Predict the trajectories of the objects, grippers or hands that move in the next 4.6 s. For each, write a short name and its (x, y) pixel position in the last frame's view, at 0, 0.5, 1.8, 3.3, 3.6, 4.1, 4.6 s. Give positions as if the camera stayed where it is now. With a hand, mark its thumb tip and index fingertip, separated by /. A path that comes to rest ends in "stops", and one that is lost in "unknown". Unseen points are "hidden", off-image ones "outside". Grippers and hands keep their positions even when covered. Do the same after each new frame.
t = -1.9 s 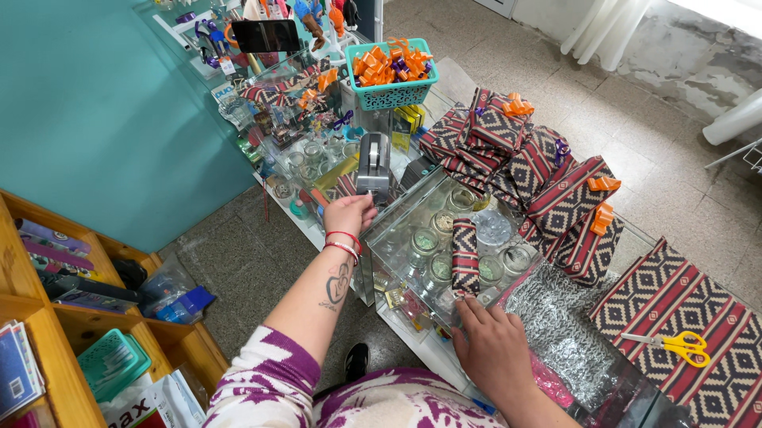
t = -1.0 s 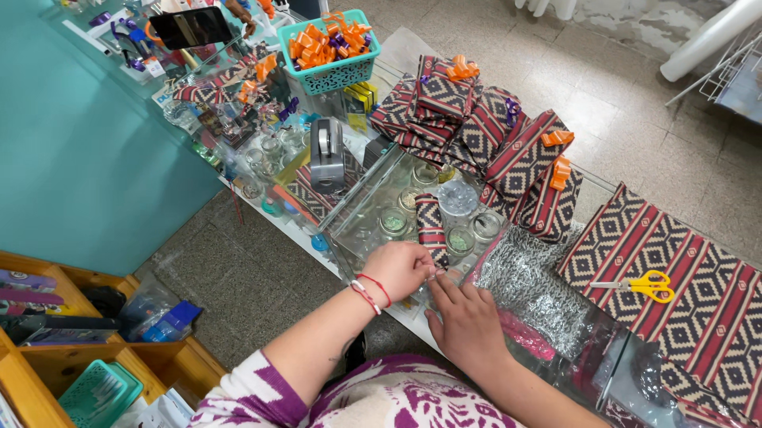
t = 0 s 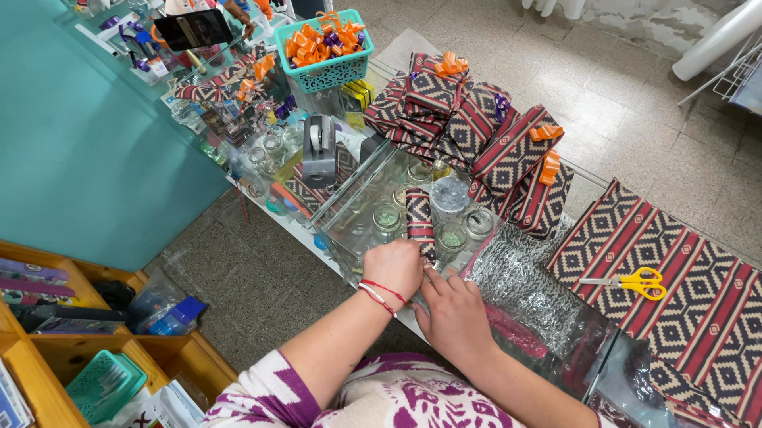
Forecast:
small gift wrapped in red and black patterned paper: (420, 224) (422, 225) (434, 230) (450, 239) (446, 251) stops
left hand: (420, 258)/(409, 258) (423, 260)/(390, 255) (433, 239)/(424, 220) (451, 241)/(448, 225) (449, 234)/(450, 223) (449, 234)/(454, 225) (446, 233)/(456, 225)
right hand: (415, 306)/(420, 276) (416, 306)/(417, 278) (441, 239)/(455, 227) (460, 235)/(470, 219) (461, 236)/(462, 225) (463, 237)/(462, 225) (470, 239)/(463, 229)

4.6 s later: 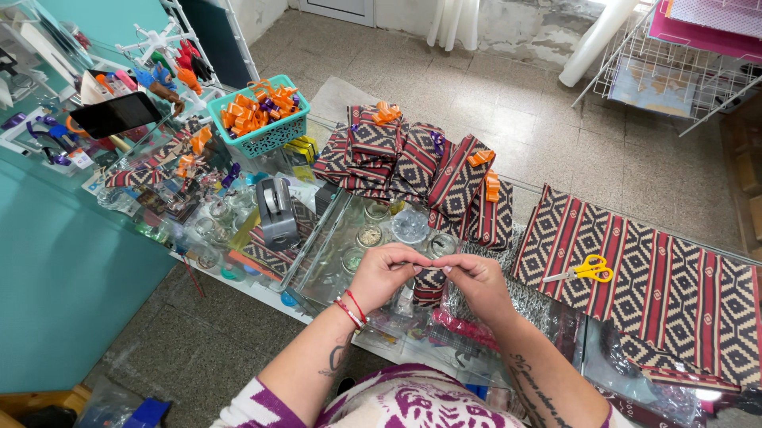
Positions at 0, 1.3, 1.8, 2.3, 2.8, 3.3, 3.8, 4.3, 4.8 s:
small gift wrapped in red and black patterned paper: (429, 285) (428, 282) (423, 279) (412, 272) (401, 268) (399, 274) stops
left hand: (421, 268)/(428, 258) (422, 268)/(423, 249) (420, 270)/(422, 269) (357, 241)/(364, 236) (283, 234)/(284, 234) (272, 232)/(276, 231) (273, 230)/(273, 228) (272, 240)/(275, 238) (278, 240)/(279, 240)
right hand: (444, 269)/(435, 261) (438, 269)/(442, 234) (430, 272)/(429, 266) (428, 259)/(425, 254) (425, 248)/(421, 245) (418, 251)/(412, 251) stops

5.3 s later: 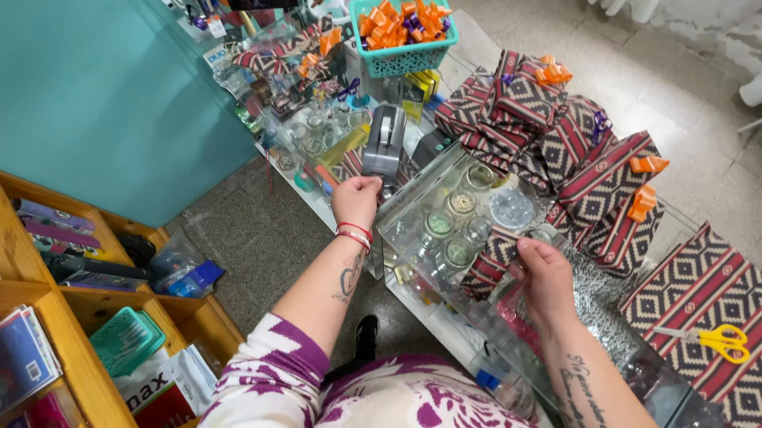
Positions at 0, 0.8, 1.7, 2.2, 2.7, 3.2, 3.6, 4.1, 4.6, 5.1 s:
small gift wrapped in red and black patterned paper: (491, 264) (496, 271) (509, 276) (492, 263) (498, 265) (492, 254) (511, 275) stops
small purple ribbon bow: hidden hidden hidden hidden hidden hidden hidden hidden (413, 18) (378, 51)
left hand: (379, 182)/(379, 183) (510, 251)/(500, 251) (540, 256)/(499, 236) (511, 256)/(504, 265) (482, 250)/(484, 241) (436, 237)/(443, 235) (380, 112)/(387, 112) (421, 46)/(413, 45) (410, 20)/(404, 31) (378, 37)/(378, 42)
right hand: (518, 243)/(514, 244) (527, 247)/(521, 247) (555, 262)/(546, 259) (502, 282)/(504, 274) (505, 300)/(526, 262) (500, 278)/(497, 258) (426, 201)/(424, 188) (422, 181)/(426, 166) (426, 180)/(424, 167) (425, 171)/(423, 160)

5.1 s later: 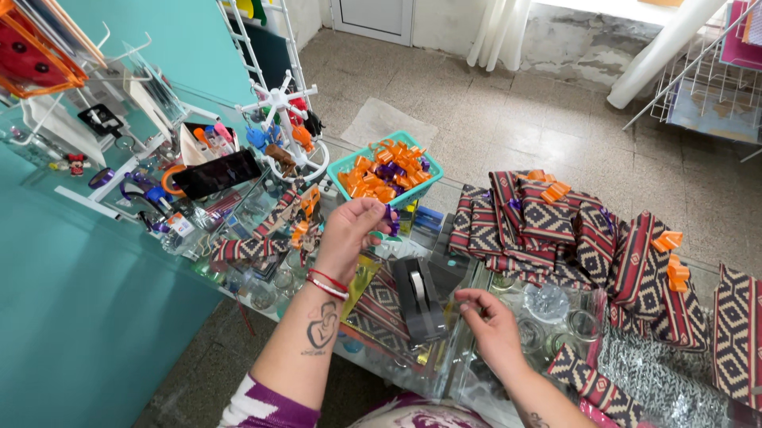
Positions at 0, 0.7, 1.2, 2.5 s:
small gift wrapped in red and black patterned paper: (592, 385) (592, 385) (586, 385) (574, 393)
small purple ribbon bow: (388, 220) (511, 331) (600, 373) (623, 407)
left hand: (384, 208)/(384, 212) (504, 337)/(506, 328) (589, 370)/(587, 367) (626, 399)/(642, 395)
right hand: (463, 308)/(454, 295) (500, 336)/(504, 324) (588, 411)/(606, 364) (616, 424)/(629, 384)

